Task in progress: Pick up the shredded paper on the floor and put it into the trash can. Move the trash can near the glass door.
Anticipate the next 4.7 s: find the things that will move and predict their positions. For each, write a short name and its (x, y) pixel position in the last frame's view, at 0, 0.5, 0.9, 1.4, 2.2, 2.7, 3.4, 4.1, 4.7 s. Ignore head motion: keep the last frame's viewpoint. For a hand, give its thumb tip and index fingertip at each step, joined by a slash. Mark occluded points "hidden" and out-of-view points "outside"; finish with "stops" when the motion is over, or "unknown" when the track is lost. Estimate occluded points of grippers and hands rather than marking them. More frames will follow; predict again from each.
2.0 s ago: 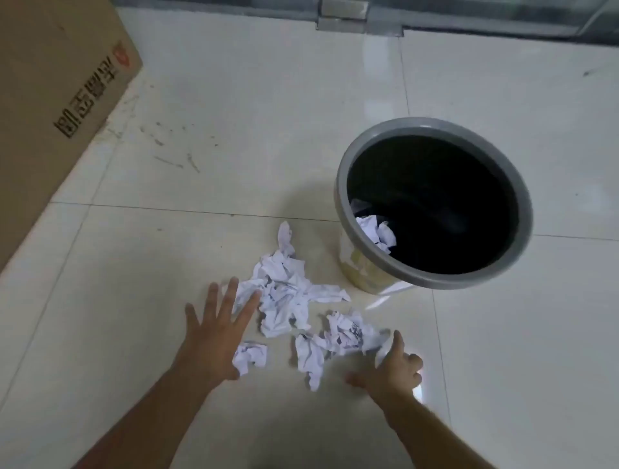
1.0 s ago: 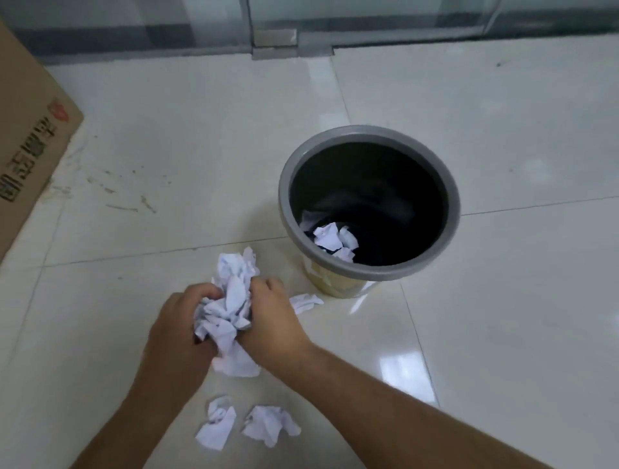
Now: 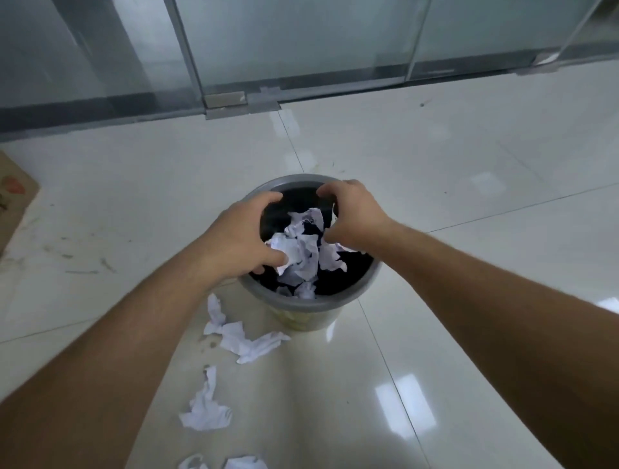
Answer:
large bunch of white paper scraps: (303, 251) (295, 275) (295, 275) (295, 275) (295, 275) (295, 275) (295, 275) hidden hidden
small bunch of white paper scraps: (230, 353) (230, 353) (230, 353) (207, 441) (228, 451) (166, 304) (305, 199) (316, 263) hidden
left hand: (289, 260)/(286, 196) (199, 326)/(199, 294) (214, 399)/(226, 326) outside/(194, 427) (247, 434)/(239, 449) (183, 315)/(168, 295) (307, 231)/(293, 195) (233, 213)/(196, 195) (241, 239)/(244, 238)
right hand: (332, 235)/(321, 191) (198, 338)/(192, 321) (240, 377)/(237, 322) outside/(246, 392) (244, 466)/(244, 433) (183, 314)/(185, 289) (303, 221)/(308, 203) (363, 213)/(382, 166) (375, 235)/(376, 215)

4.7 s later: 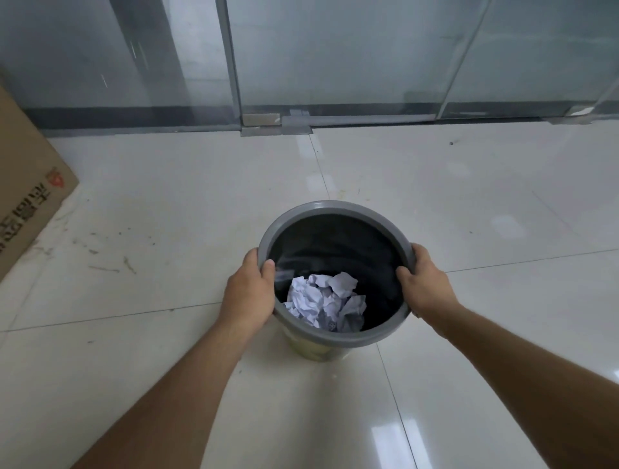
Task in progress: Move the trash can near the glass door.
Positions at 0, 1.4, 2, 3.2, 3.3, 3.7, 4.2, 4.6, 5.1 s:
trash can with gray rim: (335, 277) hidden hidden hidden hidden hidden hidden hidden outside

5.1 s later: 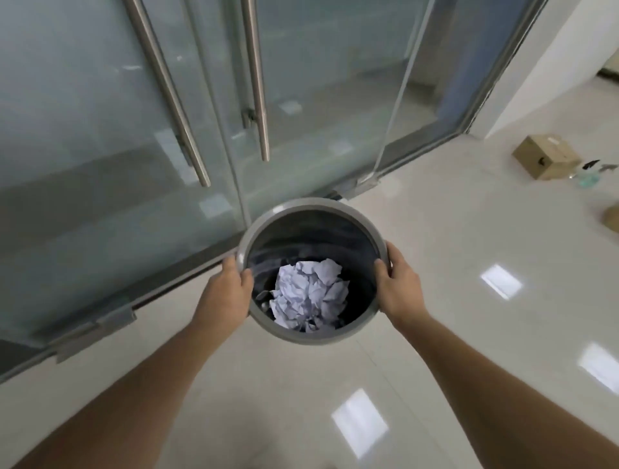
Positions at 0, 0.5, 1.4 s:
trash can with gray rim: (312, 271) (297, 360) (298, 364)
left hand: (246, 269)/(238, 270) (259, 356)/(255, 350) (267, 359)/(263, 354)
right hand: (380, 262)/(374, 246) (337, 356)/(335, 345) (330, 364)/(334, 354)

